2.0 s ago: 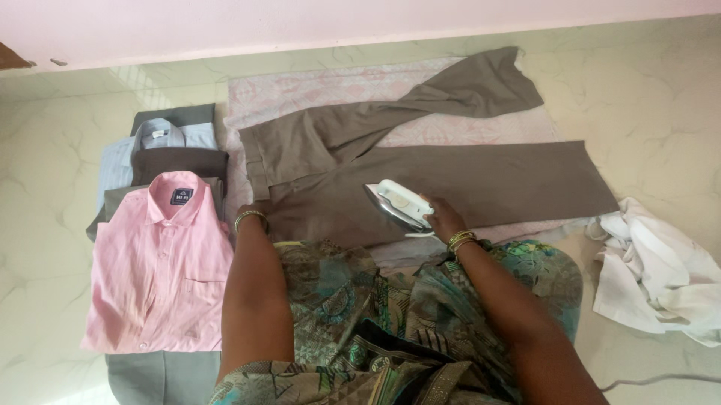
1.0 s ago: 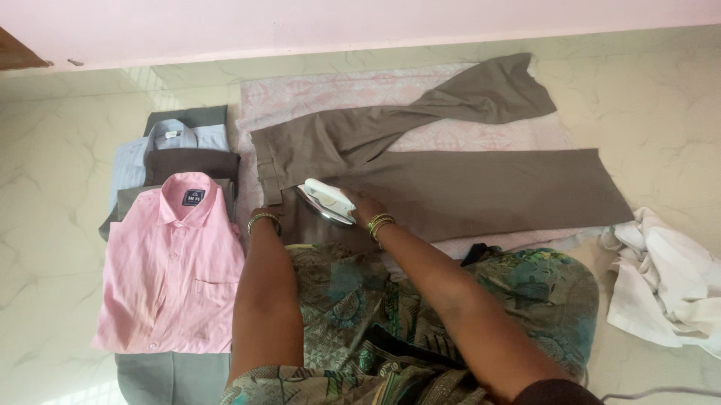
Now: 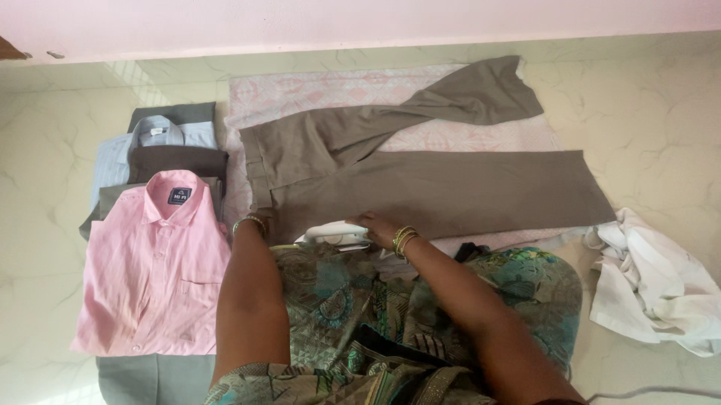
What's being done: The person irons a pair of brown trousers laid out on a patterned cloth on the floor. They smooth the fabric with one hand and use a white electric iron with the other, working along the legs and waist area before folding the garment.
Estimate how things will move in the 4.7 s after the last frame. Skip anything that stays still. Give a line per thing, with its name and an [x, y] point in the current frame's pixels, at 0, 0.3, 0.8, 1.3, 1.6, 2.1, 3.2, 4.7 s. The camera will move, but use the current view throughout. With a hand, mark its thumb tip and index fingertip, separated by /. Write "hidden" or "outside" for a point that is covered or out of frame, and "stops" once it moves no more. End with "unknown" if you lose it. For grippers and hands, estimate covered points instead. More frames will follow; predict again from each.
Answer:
white electric iron: [336, 234] [362, 234] [417, 212] [465, 203] [476, 198] [441, 210] [493, 192] [542, 189]
left hand: [262, 211]/[246, 207] [263, 211]/[245, 206] [270, 206]/[249, 197] [356, 225]/[350, 198] [389, 236]/[379, 205] [393, 237]/[378, 206] stops
right hand: [368, 236]/[346, 222] [392, 242]/[380, 221] [440, 230]/[441, 207] [487, 219]/[493, 202] [493, 218]/[505, 198] [458, 227]/[457, 201] [509, 210]/[501, 184] [550, 202]/[562, 184]

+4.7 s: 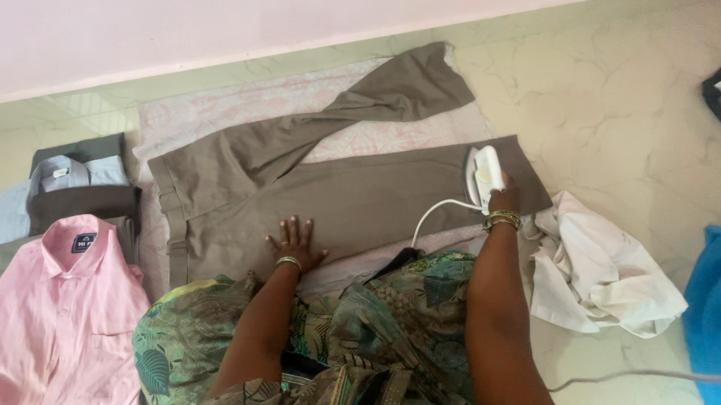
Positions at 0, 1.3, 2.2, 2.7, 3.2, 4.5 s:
white electric iron: [484, 178] [438, 200] [429, 180] [340, 221] [357, 198] [483, 176]
left hand: [327, 252]/[310, 221] [301, 244]/[279, 224] stops
right hand: [493, 191]/[503, 170] [472, 194]/[463, 184] [447, 193]/[452, 171] [368, 238]/[346, 210] [382, 216]/[363, 192] [489, 186]/[497, 166]

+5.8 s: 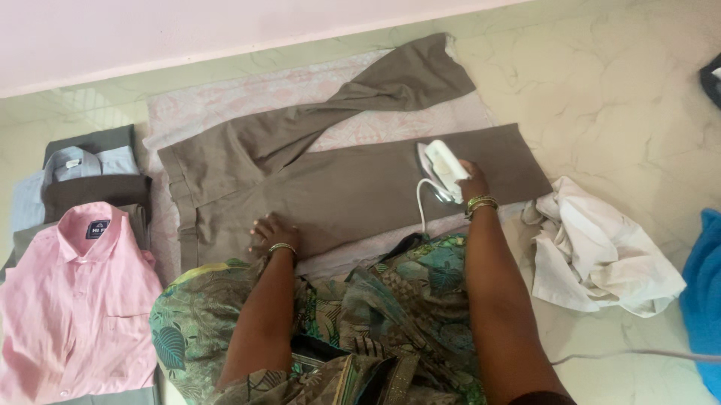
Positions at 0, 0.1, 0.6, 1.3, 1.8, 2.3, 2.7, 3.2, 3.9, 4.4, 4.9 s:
white electric iron: [443, 170] [421, 173] [343, 211] [312, 203] [287, 220] [275, 232] [276, 244] [290, 241] [356, 192] [424, 181] [453, 171]
left hand: [295, 226]/[268, 214] [284, 222]/[254, 218] [253, 214]/[239, 215] [257, 221]/[250, 216] [259, 214]/[255, 211] [250, 211]/[254, 205] [247, 204]/[242, 208] [246, 207]/[245, 210] [240, 211]/[236, 215] [239, 220]/[242, 218] [242, 217]/[242, 221]
right hand: [457, 180]/[459, 160] [437, 183]/[437, 163] [368, 223]/[352, 192] [325, 223]/[322, 195] [306, 235]/[298, 206] [301, 241]/[284, 216] [307, 255]/[288, 230] [314, 260]/[312, 231] [367, 216]/[377, 187] [434, 205]/[450, 184] [454, 194]/[478, 178]

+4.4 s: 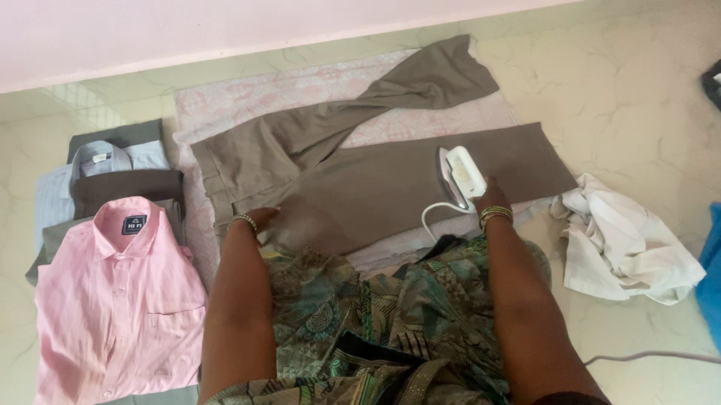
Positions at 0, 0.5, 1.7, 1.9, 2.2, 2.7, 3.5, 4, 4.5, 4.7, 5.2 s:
white electric iron: [461, 177] [490, 164] [439, 179] [404, 192] [345, 228] [314, 235] [351, 191] [431, 173] [485, 168] [485, 169] [512, 160]
left hand: [276, 213]/[277, 212] [279, 211]/[276, 214] [279, 212]/[276, 213] [279, 210]/[275, 213] [277, 208]/[274, 211] [282, 203]/[272, 208] [282, 203]/[272, 208] [281, 205]/[274, 210] [264, 243]/[278, 210] [275, 234]/[271, 210] [276, 214]/[269, 211]
right hand: [471, 200]/[487, 180] [490, 189]/[514, 174] [452, 199]/[457, 175] [422, 210]/[420, 186] [376, 238]/[364, 217] [338, 246]/[330, 221] [366, 193]/[359, 172] [442, 176]/[447, 154] [486, 171]/[497, 150] [490, 174]/[505, 161] [511, 170]/[525, 163]

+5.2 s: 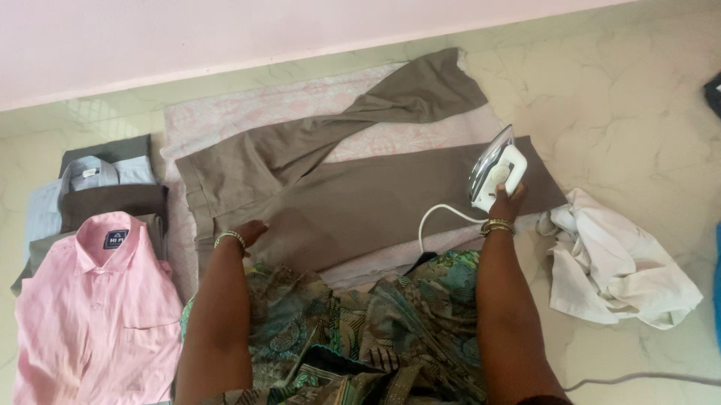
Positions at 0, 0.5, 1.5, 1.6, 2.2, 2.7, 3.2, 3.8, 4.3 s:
white electric iron: [497, 172] [545, 212] [541, 233] [541, 231] [537, 237] stops
left hand: [266, 227]/[261, 224] [267, 231]/[262, 222] [267, 228]/[261, 223] [267, 228]/[261, 223] [271, 223]/[263, 218] [270, 219]/[265, 220] [208, 214]/[180, 224] [206, 245]/[205, 234] [200, 242]/[202, 236]
right hand: [502, 180]/[516, 174] [545, 224]/[568, 218] [531, 244]/[539, 237] [532, 242]/[543, 234] [600, 263]/[596, 254] [424, 209]/[430, 202] [414, 217]/[417, 212] [419, 215]/[420, 214] [421, 214]/[422, 217]

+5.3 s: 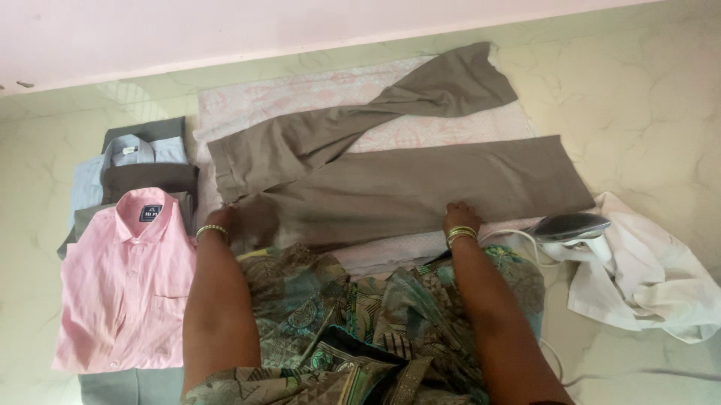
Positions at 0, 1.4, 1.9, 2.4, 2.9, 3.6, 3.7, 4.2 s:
brown trousers: [358, 168] [352, 183] [346, 192] [346, 192] [348, 188] stops
left hand: [246, 213]/[240, 217] [208, 250]/[201, 251] [208, 272]/[205, 274] [211, 265]/[209, 262] [227, 234]/[213, 224] [334, 221]/[329, 213] [343, 204]/[336, 197] [397, 161]/[394, 135]
right hand: [450, 214]/[450, 209] [446, 229]/[445, 226] [431, 246]/[434, 238] [487, 224]/[486, 218] [460, 212]/[456, 205] [437, 195]/[442, 183] [436, 185]/[441, 176] [437, 183]/[442, 175]

